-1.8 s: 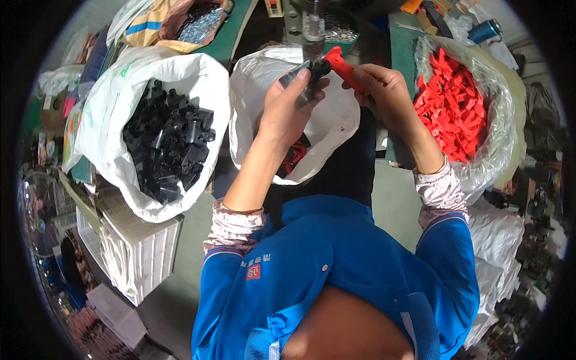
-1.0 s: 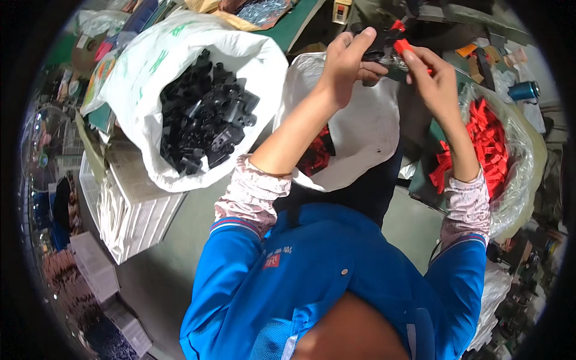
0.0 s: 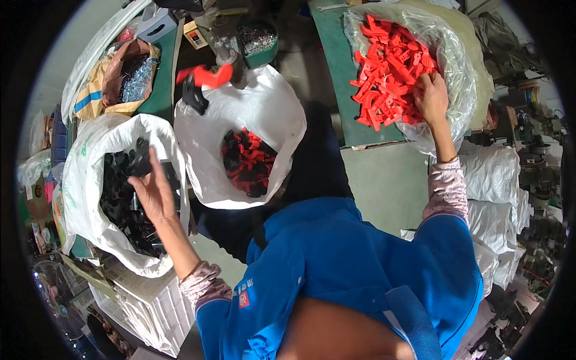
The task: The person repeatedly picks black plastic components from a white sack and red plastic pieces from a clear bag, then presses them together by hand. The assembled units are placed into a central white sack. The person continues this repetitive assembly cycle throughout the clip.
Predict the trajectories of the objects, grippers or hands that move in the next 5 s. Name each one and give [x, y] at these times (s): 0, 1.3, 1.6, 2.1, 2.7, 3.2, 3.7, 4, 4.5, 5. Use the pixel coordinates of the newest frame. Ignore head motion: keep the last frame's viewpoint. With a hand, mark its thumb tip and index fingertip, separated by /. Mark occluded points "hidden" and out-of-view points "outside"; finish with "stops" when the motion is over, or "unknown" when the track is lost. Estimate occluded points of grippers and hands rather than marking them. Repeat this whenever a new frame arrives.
black plastic component: [140, 160] [183, 58] [173, 60] [173, 60] hidden hidden hidden hidden hidden hidden
red plastic lever: hidden [248, 23] [256, 34] [217, 42] hidden hidden hidden hidden hidden hidden
black plastic component: hidden hidden hidden hidden [171, 139] [218, 103] [200, 50] stops
red plastic lever: hidden hidden hidden hidden hidden [253, 72] [241, 22] [253, 33] [265, 37] [265, 37]
left hand: [133, 172]/[138, 160] [196, 34]/[209, 36] [167, 106]/[177, 101] [133, 154]/[121, 158] [160, 149]/[165, 130] [215, 99]/[219, 91] [190, 42]/[207, 40] [183, 84]/[195, 82] [120, 151]/[112, 149] [134, 150]/[118, 141]
right hand: [418, 87]/[421, 78] [228, 37]/[232, 31] [261, 31]/[253, 31] [361, 80]/[361, 76] [374, 45]/[384, 41] [254, 75]/[247, 79] [226, 36]/[231, 27] [253, 33]/[248, 34] [319, 142]/[316, 137] [404, 96]/[403, 84]

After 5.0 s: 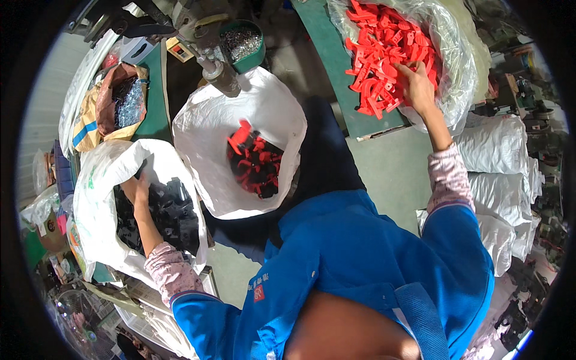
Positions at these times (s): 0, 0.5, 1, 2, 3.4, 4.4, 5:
black plastic component: hidden [132, 206] [213, 120] [189, 63] [166, 51] hidden hidden
red plastic lever: hidden [376, 75] [244, 86] [224, 35] [186, 52] hidden hidden
black plastic component: hidden hidden hidden hidden [256, 134] [241, 111] [206, 55]
red plastic lever: hidden hidden hidden hidden hidden [270, 86] [231, 27]
left hand: [140, 169]/[122, 163] [140, 193]/[129, 194] [221, 119]/[213, 107] [181, 56]/[181, 53] [242, 132]/[241, 120] [230, 116]/[232, 107] [175, 56]/[189, 51]
right hand: [404, 79]/[401, 67] [382, 82]/[379, 78] [246, 93]/[240, 103] [210, 56]/[211, 43] [288, 137]/[285, 122] [269, 93]/[263, 95] [211, 45]/[209, 34]

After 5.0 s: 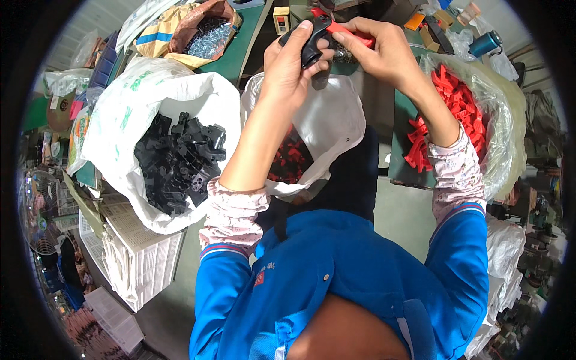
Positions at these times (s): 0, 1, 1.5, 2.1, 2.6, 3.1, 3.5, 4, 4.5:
white woven sack of red-and-black assemblies: [306, 135] [304, 131] [291, 121] [296, 124] stops
red plastic lever: [344, 31] [326, 39] hidden hidden hidden hidden hidden hidden hidden
black plastic component: hidden hidden hidden hidden [152, 155] [286, 113] [304, 100] [305, 59] [310, 44]
red plastic lever: hidden hidden hidden hidden hidden [432, 145] [345, 90] [336, 48] [354, 45]
left hand: [306, 25]/[314, 29] [262, 170]/[262, 163] [253, 137]/[232, 122] [180, 159]/[172, 144] [162, 172]/[144, 152] [277, 109]/[282, 100] [307, 95]/[310, 89] [292, 49]/[310, 47] [270, 66]/[274, 66]
right hand: [339, 38]/[339, 28] [342, 157]/[346, 170] [327, 143]/[335, 147] [357, 157]/[360, 146] [424, 169]/[428, 157] [432, 144]/[427, 143] [352, 97]/[341, 92] [334, 59]/[332, 51] [361, 50]/[354, 43]

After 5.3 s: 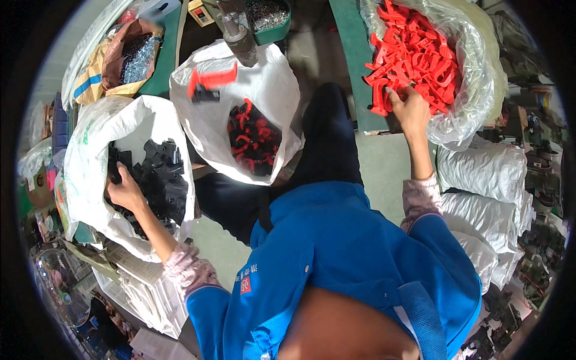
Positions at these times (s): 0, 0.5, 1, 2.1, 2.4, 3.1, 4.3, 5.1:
black plastic component: [115, 171] [249, 89] [246, 62] [233, 8] [233, 8] hidden hidden hidden
red plastic lever: hidden [323, 61] [264, 44] outside outside hidden hidden hidden
black plastic component: hidden hidden hidden hidden hidden [148, 155] [234, 67] [221, 22]
red plastic lever: hidden hidden hidden hidden hidden hidden [229, 54] [219, 14]
left hand: [119, 162]/[108, 167] [217, 86]/[235, 74] [217, 60]/[231, 48] [203, 152]/[207, 147] [198, 161]/[192, 149] [137, 174]/[138, 158] [219, 64]/[229, 54] [203, 10]/[220, 15]
right hand: [389, 93]/[401, 94] [328, 66]/[319, 65] [257, 54]/[248, 46] [322, 72]/[313, 67] [315, 85]/[309, 74] [381, 98]/[390, 99] [259, 60]/[244, 45] [242, 12]/[249, 11]

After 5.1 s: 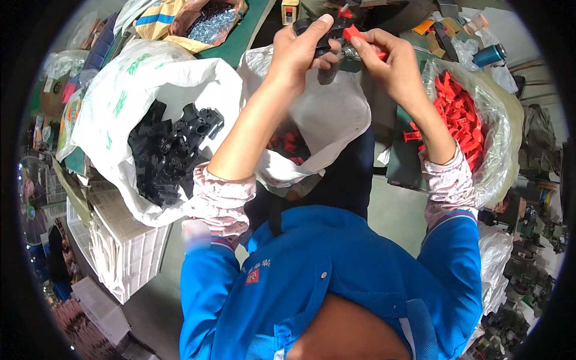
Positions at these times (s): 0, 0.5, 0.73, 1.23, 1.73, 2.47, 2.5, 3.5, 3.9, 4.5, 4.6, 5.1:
red plastic lever: [358, 38] [355, 55] [355, 55] [355, 55] hidden hidden hidden hidden hidden hidden hidden hidden
black plastic component: hidden hidden hidden [178, 110] [310, 93] [319, 42] [320, 42] [277, 109] hidden hidden hidden hidden
red plastic lever: hidden hidden hidden [418, 132] [345, 82] [350, 41] [352, 41] [282, 100] hidden hidden hidden hidden
black plastic component: hidden hidden hidden hidden hidden hidden hidden [194, 107] [314, 87] [320, 48] [322, 36] [318, 37]
red plastic lever: hidden hidden hidden hidden hidden hidden hidden [430, 111] [356, 79] [350, 42] [355, 29] [355, 45]
left hand: [324, 18]/[329, 29] [204, 109]/[196, 99] [215, 133]/[210, 106] [175, 111]/[174, 102] [316, 86]/[318, 83] [314, 29]/[325, 38] [310, 34]/[322, 41] [191, 116]/[191, 106] [316, 82]/[316, 74] [311, 35]/[326, 35] [316, 21]/[329, 26] [225, 86]/[225, 83]
right hand: [353, 40]/[355, 40] [397, 89]/[386, 84] [371, 152]/[370, 144] [416, 138]/[421, 127] [360, 92]/[348, 91] [350, 47]/[349, 46] [353, 48]/[349, 46] [427, 116]/[434, 111] [373, 85]/[362, 85] [354, 52]/[351, 42] [355, 39]/[355, 26] [368, 47]/[356, 51]

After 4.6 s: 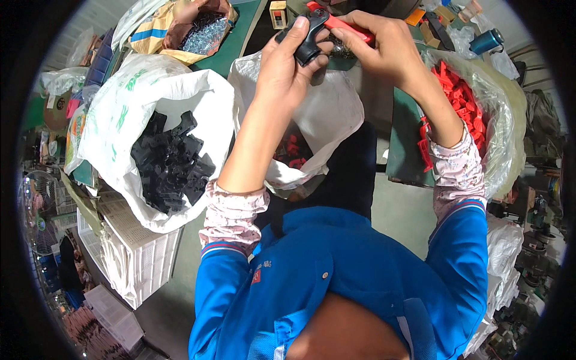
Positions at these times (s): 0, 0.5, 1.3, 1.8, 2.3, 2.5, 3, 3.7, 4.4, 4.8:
red plastic lever: [342, 26] [344, 43] [288, 116] hidden hidden hidden hidden hidden hidden hidden
black plastic component: hidden hidden [188, 117] [300, 88] [295, 67] [305, 39] [303, 50] [303, 50] hidden hidden
red plastic lever: hidden hidden hidden [338, 71] [330, 58] [341, 26] [352, 36] [309, 43] hidden hidden
black plastic component: hidden hidden hidden hidden hidden hidden hidden [172, 162] [302, 89] [303, 70]
red plastic lever: hidden hidden hidden hidden hidden hidden hidden hidden [347, 74] [334, 62]
left hand: [297, 23]/[312, 26] [221, 93]/[221, 90] [183, 118]/[182, 114] [302, 79]/[306, 72] [293, 57]/[296, 53] [299, 24]/[306, 29] [261, 110]/[258, 102] [179, 164]/[171, 156] [303, 82]/[309, 79] [298, 60]/[312, 56]
right hand: [338, 36]/[337, 24] [353, 43]/[343, 49] [428, 100]/[432, 93] [349, 82]/[337, 80] [327, 68]/[319, 63] [338, 36]/[338, 24] [349, 41]/[340, 37] [441, 98]/[440, 96] [357, 79]/[347, 74] [336, 70]/[325, 57]

